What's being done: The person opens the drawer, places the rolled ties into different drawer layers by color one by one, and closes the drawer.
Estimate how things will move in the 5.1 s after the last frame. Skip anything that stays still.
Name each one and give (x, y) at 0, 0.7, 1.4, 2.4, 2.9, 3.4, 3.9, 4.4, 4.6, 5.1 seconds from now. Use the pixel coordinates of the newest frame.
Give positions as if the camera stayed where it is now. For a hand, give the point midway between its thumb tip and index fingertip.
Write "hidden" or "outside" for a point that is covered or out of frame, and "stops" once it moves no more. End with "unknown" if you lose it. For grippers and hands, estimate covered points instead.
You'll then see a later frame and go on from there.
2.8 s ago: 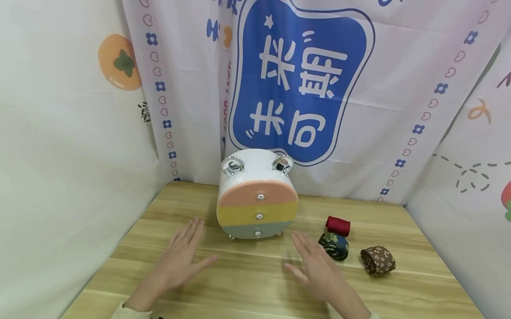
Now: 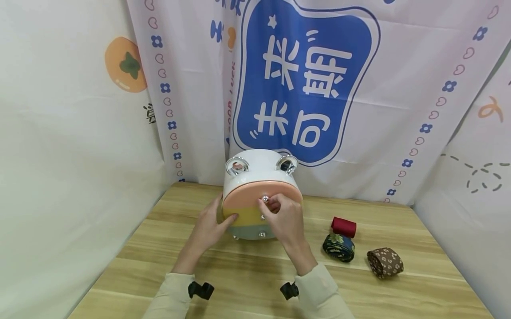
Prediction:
pink drawer with silver knob: (263, 196) (264, 203) (265, 209) stops
right hand: (256, 203) (257, 213) (258, 221) (259, 225) (280, 228) (318, 213) (338, 213) (343, 217) (342, 219) (337, 226)

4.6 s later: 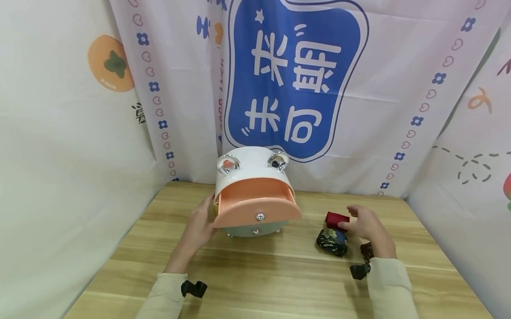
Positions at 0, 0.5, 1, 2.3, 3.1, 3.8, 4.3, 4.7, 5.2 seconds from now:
rolled red tie: (337, 221) (336, 220) (336, 219) (315, 191) (264, 185) (237, 191) (240, 196) (242, 198) (235, 199)
right hand: (335, 214) (330, 221) (330, 222) (315, 196) (278, 187) (259, 194) (257, 198) (255, 200) (257, 195)

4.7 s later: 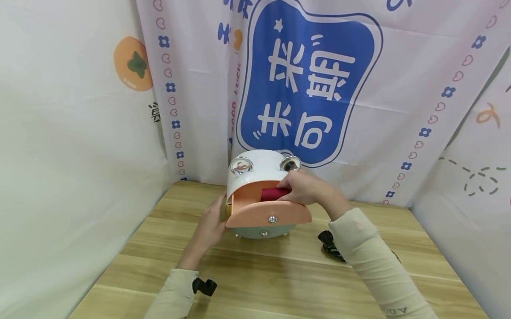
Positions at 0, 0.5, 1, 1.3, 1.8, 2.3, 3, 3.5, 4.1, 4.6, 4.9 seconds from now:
pink drawer with silver knob: (269, 213) (269, 213) (269, 213) (269, 213) (269, 213) (269, 213) (268, 211) (267, 207) (266, 201) (266, 198) (265, 196)
right hand: (268, 201) (271, 196) (283, 194) (283, 206) (275, 227) (266, 230) (264, 226) (262, 221) (261, 213) (260, 208) (260, 206)

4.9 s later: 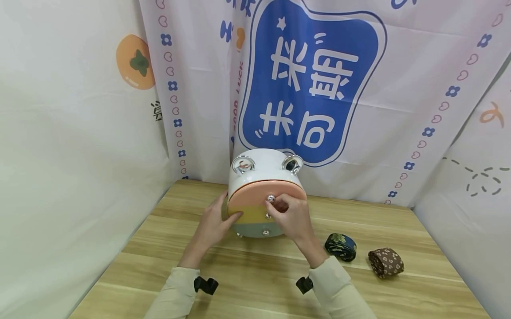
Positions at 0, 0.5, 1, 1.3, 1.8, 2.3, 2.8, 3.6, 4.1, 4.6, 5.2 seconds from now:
yellow drawer with silver knob: (259, 216) (259, 216) (259, 216) (259, 216) (259, 216) (266, 214) (268, 215) (270, 220) (270, 224) (270, 228) (271, 231)
left hand: (229, 200) (228, 200) (226, 199) (224, 191) (229, 188) stops
right hand: (262, 205) (261, 203) (262, 207) (265, 217) (261, 221) (260, 220) (261, 221) (263, 227) (263, 232) (264, 238) (264, 242)

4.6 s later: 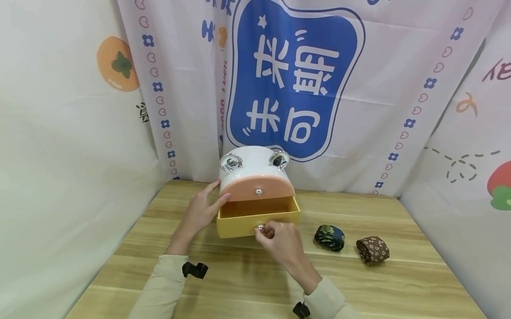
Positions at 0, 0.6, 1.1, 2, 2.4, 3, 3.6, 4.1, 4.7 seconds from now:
rolled brown patterned tie: (372, 250) (372, 250) (372, 250) (372, 250) (372, 250) (371, 250) (370, 250) (369, 250) (365, 238)
right hand: (253, 233) (253, 238) (274, 243) (366, 238) (371, 244) (368, 248) (364, 251) (361, 250) (358, 239)

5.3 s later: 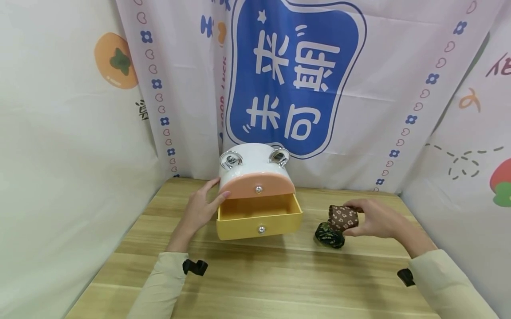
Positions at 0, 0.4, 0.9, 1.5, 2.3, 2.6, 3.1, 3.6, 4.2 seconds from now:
rolled brown patterned tie: (343, 218) (324, 204) (297, 198) (279, 203) (269, 205) (263, 207) (259, 208) (258, 209) (261, 212)
right hand: (334, 220) (315, 206) (289, 201) (272, 206) (272, 212) (267, 214) stops

